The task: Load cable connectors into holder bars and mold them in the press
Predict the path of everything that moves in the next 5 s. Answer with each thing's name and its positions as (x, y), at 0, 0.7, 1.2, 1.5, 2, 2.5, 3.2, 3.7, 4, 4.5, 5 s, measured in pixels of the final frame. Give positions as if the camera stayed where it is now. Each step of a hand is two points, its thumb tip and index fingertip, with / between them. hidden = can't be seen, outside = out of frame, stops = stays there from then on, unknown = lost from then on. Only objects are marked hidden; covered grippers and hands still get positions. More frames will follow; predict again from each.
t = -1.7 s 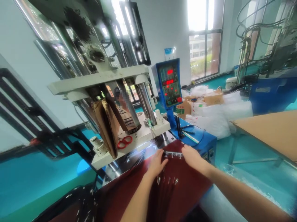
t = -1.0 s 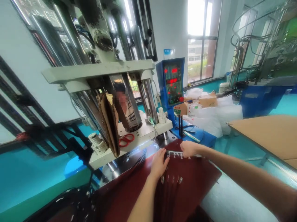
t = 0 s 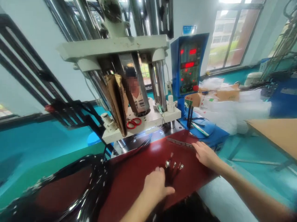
metal holder bar: (187, 145) (189, 147) (189, 147) (189, 147) (189, 147) (185, 145) (170, 157) (168, 156) (171, 155) (170, 155) (165, 158)
bunch of black cables with connectors: (170, 178) (162, 184) (162, 184) (162, 183) (161, 185) (159, 184) (167, 183) (167, 186) (164, 188) (165, 190) (164, 191)
left hand: (172, 189)/(164, 176) (169, 171)/(168, 171) (173, 168)/(170, 170) (174, 167)/(170, 164) (170, 162)/(171, 166) (168, 161)/(167, 165) (177, 171)/(175, 174) (176, 172)/(176, 175) (169, 162)/(169, 169) (174, 166)/(172, 171) (173, 170)/(170, 173)
right hand: (198, 152)/(192, 145) (168, 148)/(161, 156) (166, 149)/(159, 152) (166, 148)/(161, 147) (164, 158)/(156, 153) (191, 149)/(185, 143) (175, 158)/(174, 168) (173, 161)/(169, 163) (176, 159)/(171, 158) (176, 160)/(171, 156) (172, 162)/(167, 158)

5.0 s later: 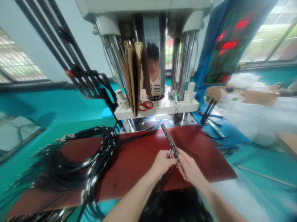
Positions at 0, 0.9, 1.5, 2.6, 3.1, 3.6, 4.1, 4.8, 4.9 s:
metal holder bar: (174, 148) (173, 150) (173, 149) (170, 150) (170, 152) stops
bunch of black cables with connectors: (165, 176) (164, 176) (161, 176) (159, 178) (160, 176) (158, 176) stops
left hand: (178, 161)/(174, 163) (177, 157)/(173, 161) (167, 151)/(170, 156) (171, 156)/(168, 160) (165, 152)/(163, 157) (164, 151)/(160, 157) (151, 144)/(158, 151) (161, 147)/(159, 154) (161, 146)/(159, 153)
right hand: (179, 154)/(174, 148) (179, 154)/(173, 150) (179, 155)/(174, 150) (176, 157)/(171, 151) (175, 157)/(171, 152) (173, 159)/(169, 153) (175, 156)/(171, 153) stops

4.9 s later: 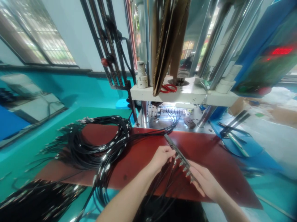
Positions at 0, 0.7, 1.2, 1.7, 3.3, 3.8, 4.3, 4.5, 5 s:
metal holder bar: (182, 159) (182, 158) (181, 158) (181, 158) (177, 146) stops
metal holder bar: (173, 109) (173, 109) (173, 109) (173, 109) hidden hidden (173, 113) (174, 121) (208, 142)
bunch of black cables with connectors: (163, 131) (163, 131) (163, 131) (163, 131) (168, 131) (170, 131) (184, 143) (187, 151) (202, 177)
clear plastic sprue: hidden hidden hidden hidden hidden hidden (174, 113) (177, 124) (202, 145)
left hand: (176, 150)/(174, 157) (160, 147)/(161, 153) (173, 150)/(169, 155) (173, 148)/(169, 154) (170, 135)/(168, 130) (171, 137)/(169, 130) (185, 154)/(189, 153) (191, 142)/(198, 149) (222, 194)/(217, 204)

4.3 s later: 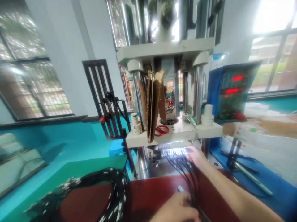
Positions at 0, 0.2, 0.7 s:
metal holder bar: (171, 151) (176, 163) (225, 188)
bunch of black cables with connectors: (192, 192) (199, 207) outside
clear plastic sprue: (173, 152) (178, 166) (213, 191)
left hand: (198, 215)/(203, 210) (198, 192)/(211, 202) outside
right hand: (188, 145)/(186, 147) (197, 158)/(197, 159) (251, 182)/(249, 182)

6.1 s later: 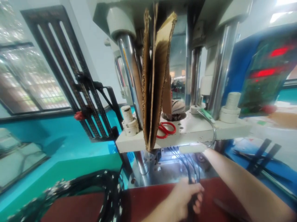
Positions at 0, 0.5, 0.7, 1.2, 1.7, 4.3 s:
bunch of black cables with connectors: (192, 180) (191, 186) (192, 189) (190, 185) (190, 186) (189, 181)
left hand: (204, 187)/(202, 189) (181, 170)/(177, 162) (181, 161)/(183, 158) (186, 162)/(186, 153) (190, 160)/(189, 149) (188, 158)/(186, 147)

